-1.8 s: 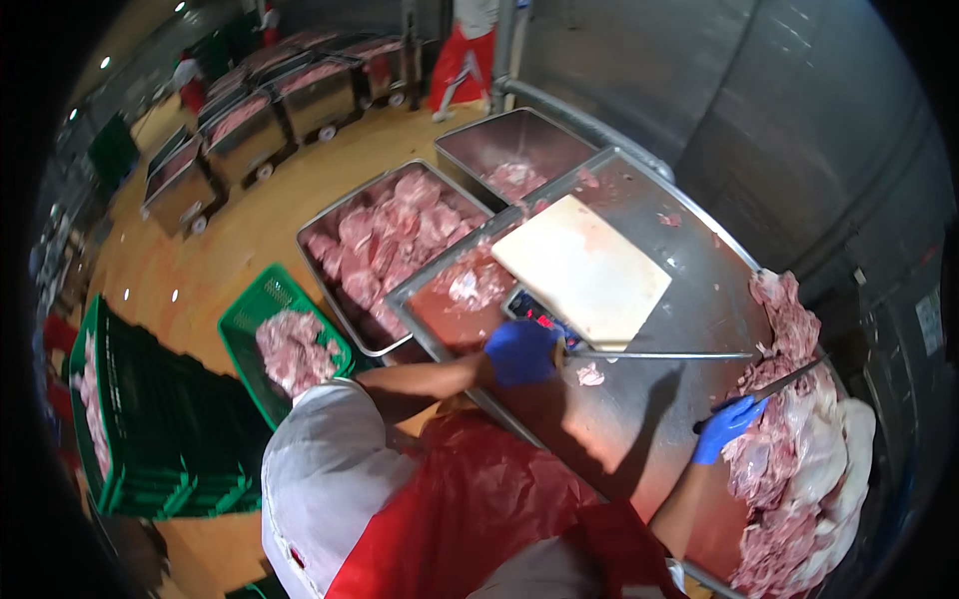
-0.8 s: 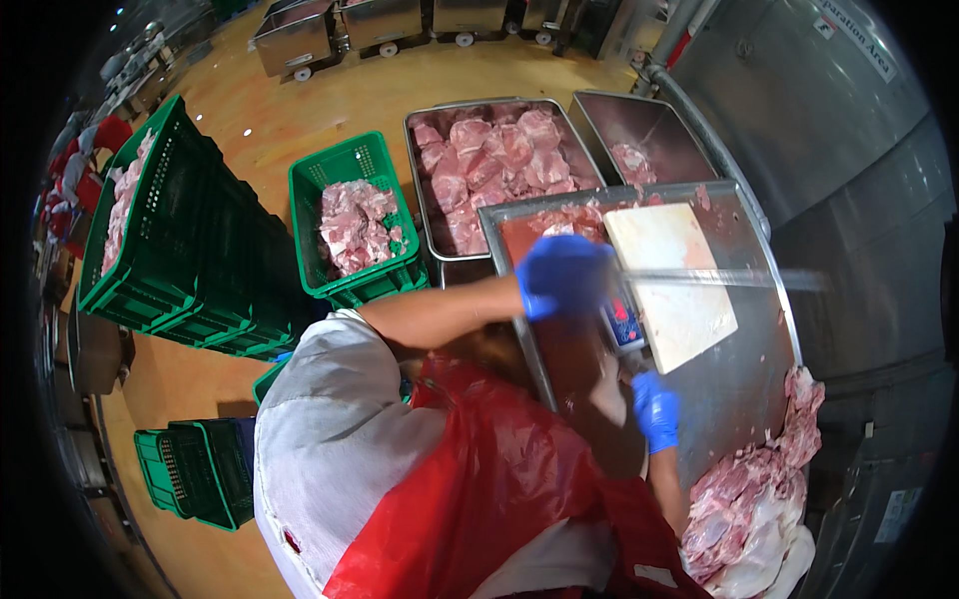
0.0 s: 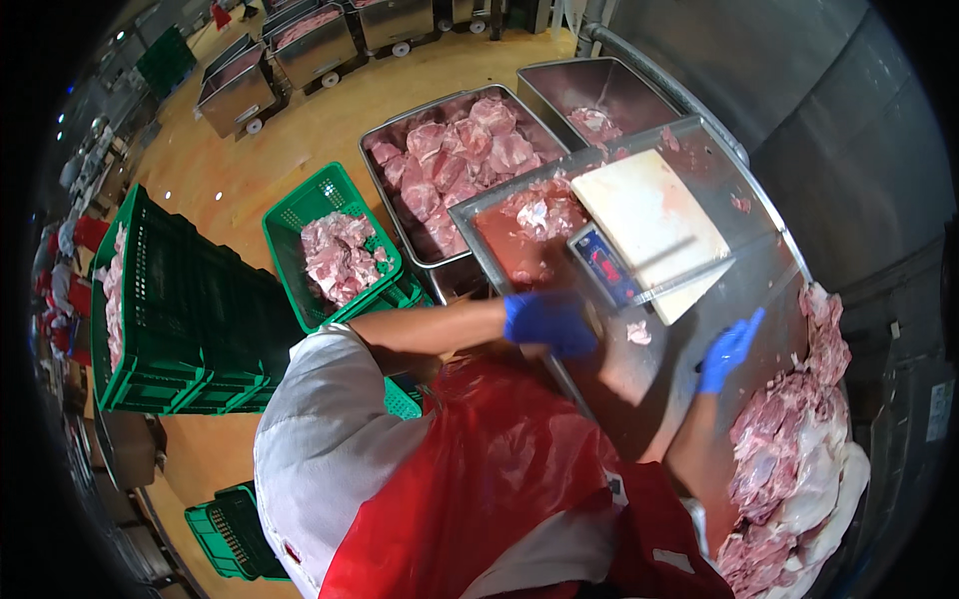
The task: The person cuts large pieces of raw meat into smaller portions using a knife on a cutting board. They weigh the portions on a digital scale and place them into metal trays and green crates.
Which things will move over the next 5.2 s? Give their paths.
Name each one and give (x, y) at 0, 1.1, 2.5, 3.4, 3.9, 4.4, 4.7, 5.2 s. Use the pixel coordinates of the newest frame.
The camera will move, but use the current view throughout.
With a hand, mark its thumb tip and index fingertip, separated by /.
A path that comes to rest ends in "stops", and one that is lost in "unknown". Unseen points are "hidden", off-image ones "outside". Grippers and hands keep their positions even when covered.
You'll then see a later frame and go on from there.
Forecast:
black-handled butcher knife: (734, 338) (635, 310) (679, 295) (698, 526) (802, 526) (802, 524) (799, 533) (745, 510)
honing steel with wooden handle: (647, 295) (650, 226) (639, 239) hidden hidden hidden hidden (521, 220)
large boneless pork leg: (817, 464) (817, 464) (817, 464) (817, 464) (814, 477) (800, 485) (813, 480) (742, 457)
left hand: (581, 357)/(574, 352) (562, 263)/(558, 259) (537, 243)/(531, 225) (628, 221)/(635, 219) (824, 433)/(828, 430) (832, 462)/(831, 439) (834, 464)/(836, 444) (709, 457)/(715, 437)
right hand: (739, 322)/(750, 311) (650, 325)/(656, 334) (686, 319)/(681, 324) (694, 527)/(683, 524) (799, 525)/(791, 522) (798, 526)/(794, 522) (793, 533)/(792, 529) (741, 521)/(731, 524)

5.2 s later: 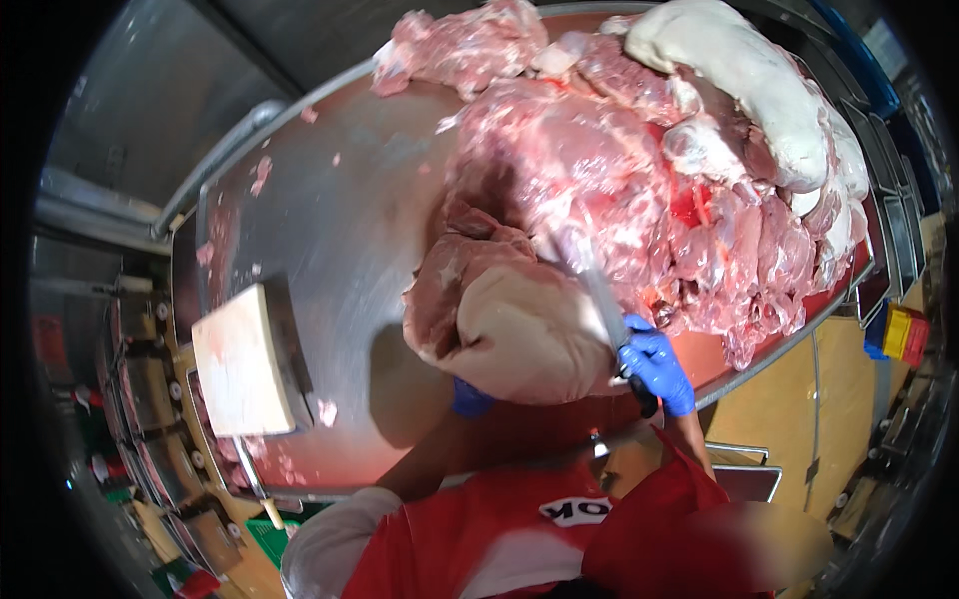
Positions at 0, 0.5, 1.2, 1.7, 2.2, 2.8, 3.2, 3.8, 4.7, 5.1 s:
black-handled butcher knife: (614, 329) (427, 400) (515, 407) (439, 246) (465, 315) (458, 315) (417, 207) (477, 287) (437, 375) (383, 386)
large boneless pork leg: (512, 317) (461, 311) (433, 323) (407, 301) (410, 303) (399, 281) (405, 258) (411, 285) (478, 310) (474, 315)
left hand: (505, 346)/(486, 322) (424, 345)/(441, 320) (385, 391)/(369, 370) (383, 381)/(332, 353) (379, 415)/(354, 357) (360, 349)/(340, 321) (356, 324)/(362, 330) (380, 371)/(379, 362) (400, 399)/(388, 379) (384, 395)/(380, 393)
right hand: (625, 353)/(625, 361) (441, 434)/(458, 434) (514, 425)/(513, 427) (452, 265)/(470, 268) (470, 328)/(485, 332) (456, 323)/(470, 336) (419, 218)/(437, 218) (482, 303)/(502, 308) (459, 393)/(466, 383) (401, 396)/(407, 386)

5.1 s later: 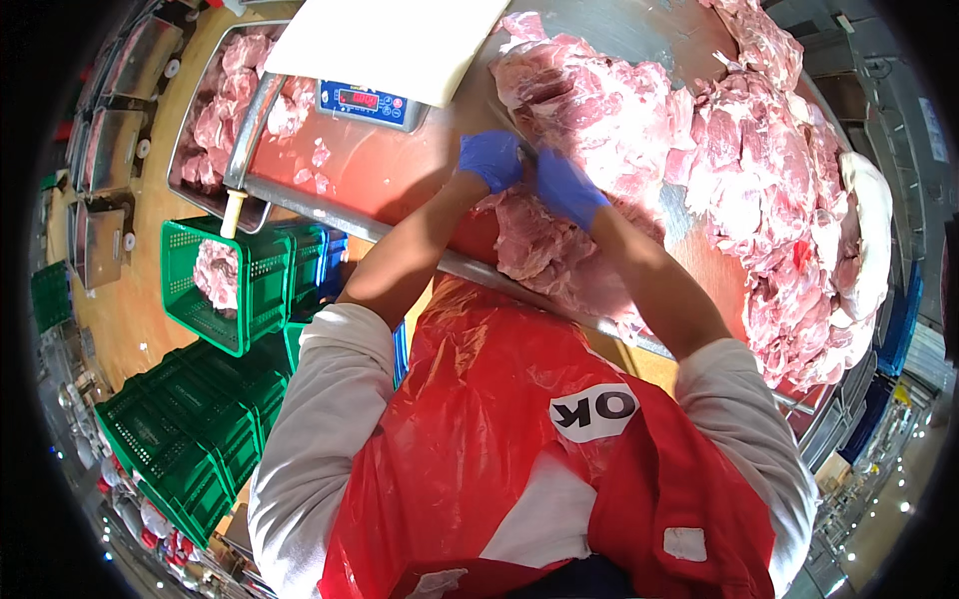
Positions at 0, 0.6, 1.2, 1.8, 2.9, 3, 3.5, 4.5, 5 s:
black-handled butcher knife: (532, 154) (615, 312) (585, 302) (598, 321) (664, 285) (664, 293) (652, 339) (650, 102) (657, 151)
large boneless pork leg: (584, 172) (602, 178) (591, 176) (587, 178) (585, 162) (585, 162) (579, 164) (565, 103) (605, 66)
long strip of pork: hidden (507, 244) (513, 263) (427, 276) outside outside hidden hidden hidden
left hand: (523, 163)/(510, 159) (467, 222)/(468, 213) (483, 258)/(476, 236) (375, 246)/(349, 241) unknown
right hand: (548, 177)/(552, 174) (637, 330)/(633, 321) (594, 318)/(596, 307) (611, 370)/(617, 357) (641, 301)/(636, 303) (642, 309)/(637, 311) (639, 336)/(637, 328) (647, 106)/(633, 101) (649, 155)/(637, 152)

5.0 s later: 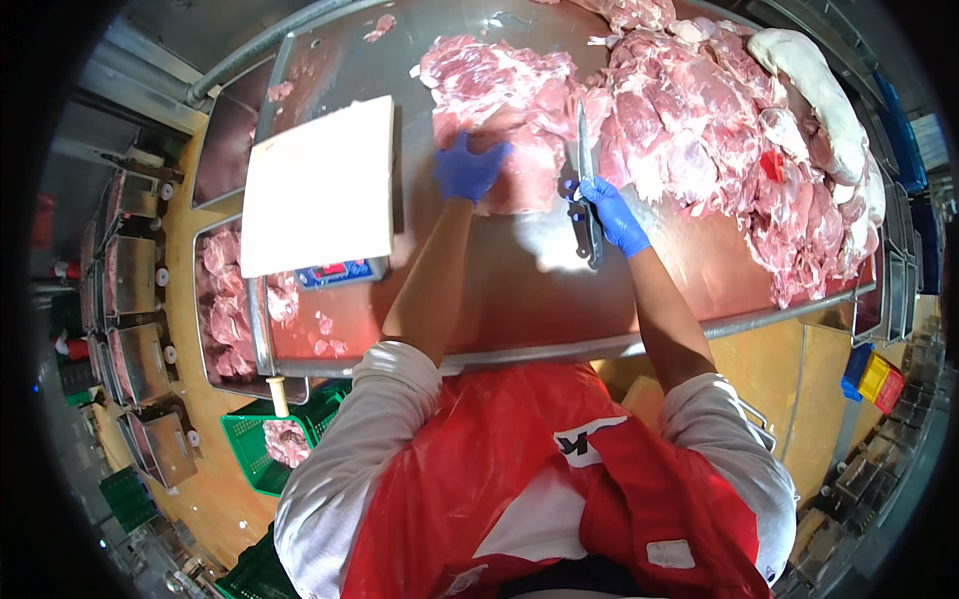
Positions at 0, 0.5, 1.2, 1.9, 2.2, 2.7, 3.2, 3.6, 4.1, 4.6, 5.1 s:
black-handled butcher knife: (584, 172) (528, 42) (531, 99) (611, 160) (614, 149) (522, 155) (528, 167) (545, 182) (535, 170) (594, 280) (512, 161)
large boneless pork leg: (506, 120) (483, 95) (501, 119) (551, 169) (545, 167) (540, 170) (539, 164) (540, 169) (540, 163) (549, 184) (559, 177)
left hand: (508, 152)/(466, 130) (468, 126)/(440, 120) (481, 128)/(438, 111) (517, 170)/(504, 129) (512, 177)/(499, 141) (492, 249)/(450, 210) (497, 235)/(461, 197) (498, 234)/(459, 195) (502, 236)/(465, 198) (488, 211)/(464, 179) (482, 222)/(464, 191)
right hand: (580, 181)/(570, 185) (537, 50)/(532, 48) (551, 115)/(551, 116) (617, 185)/(619, 190) (615, 169)/(619, 174) (546, 177)/(550, 169) (553, 189)/(558, 180) (565, 209)/(570, 196) (553, 202)/(553, 195) (613, 314)/(618, 306) (531, 185)/(539, 176)

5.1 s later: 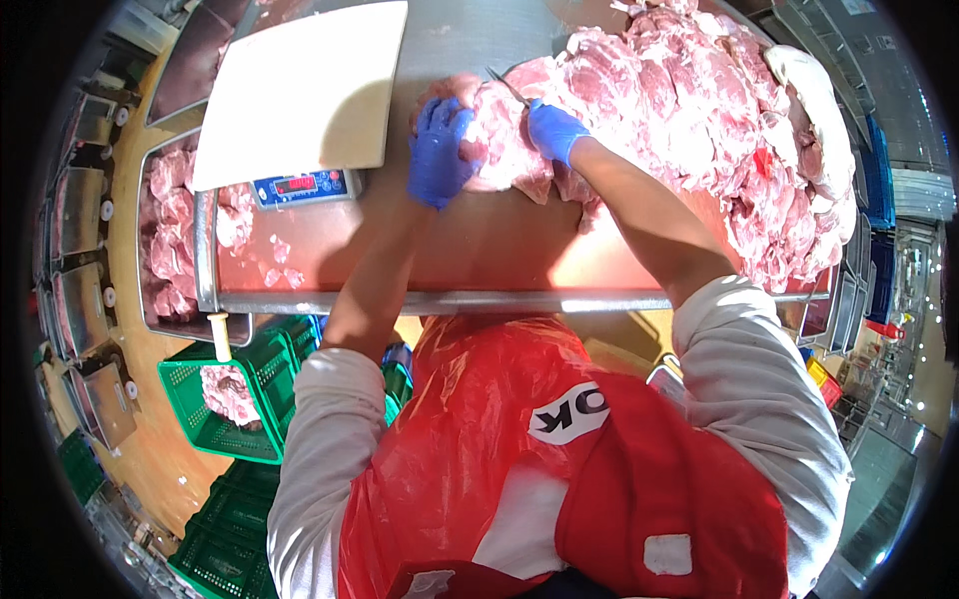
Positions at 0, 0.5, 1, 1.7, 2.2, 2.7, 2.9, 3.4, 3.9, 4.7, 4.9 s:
black-handled butcher knife: (520, 97) (572, 197) (520, 129) (542, 191) (548, 180) (546, 246) (544, 285) (486, 136) (347, 69) (255, 40) (304, 102)
large boneless pork leg: (577, 120) (588, 159) stops
rounded pork portion: (487, 138) (471, 160) (475, 165) (454, 208) (443, 226) (482, 216) (491, 217) (364, 14) (269, 75) (224, 93) (233, 88)
left hand: (484, 149)/(474, 113) (473, 153)/(486, 125) (442, 177)/(467, 158) (426, 258)/(439, 251) (408, 258)/(374, 224) (470, 242)/(449, 172) (476, 237)/(461, 171) (177, 60)/outside (251, 71)/(267, 28) (221, 106)/(216, 108) (224, 105)/(219, 108)
right hand: (536, 124)/(544, 117) (575, 236)/(579, 228) (527, 165)/(530, 159) (551, 224)/(556, 218) (547, 205)/(541, 204) (543, 204)/(523, 195) (557, 219)/(530, 211) (528, 3)/outside (351, 23)/(340, 29) (267, 58)/(285, 45) (305, 116)/(318, 101)

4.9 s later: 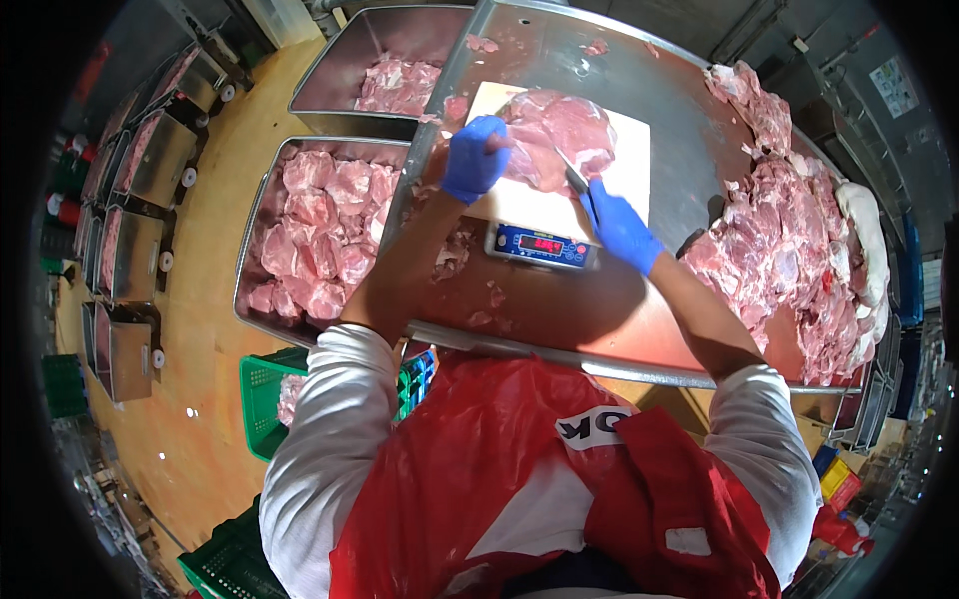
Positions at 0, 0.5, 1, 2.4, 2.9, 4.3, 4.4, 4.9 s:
black-handled butcher knife: (577, 178) (598, 246) (513, 128) (505, 122) (568, 171) (538, 229) (578, 277) (652, 288)
rounded pork portion: (551, 139) (523, 147) (534, 141) (520, 123) (520, 123) (520, 123) (520, 123) (549, 132)
pork trimming: hidden hidden (495, 159) (377, 95) (400, 84) stops
small fatty pork trimming: hidden hidden hidden hidden (498, 184) (426, 171) (380, 72) hidden
left hand: (506, 143)/(500, 142) (449, 146)/(448, 141) (459, 168)/(458, 164) (343, 89)/(340, 84) (499, 190)/(506, 169) (406, 171)/(411, 160) (373, 76)/(373, 65) (537, 102)/(546, 98)
right hand: (579, 191)/(586, 182) (614, 265)/(620, 258) (527, 174)/(532, 162) (504, 166)/(522, 158) (565, 217)/(575, 213) (567, 274)/(568, 264) (592, 309)/(600, 302) (636, 312)/(644, 313)

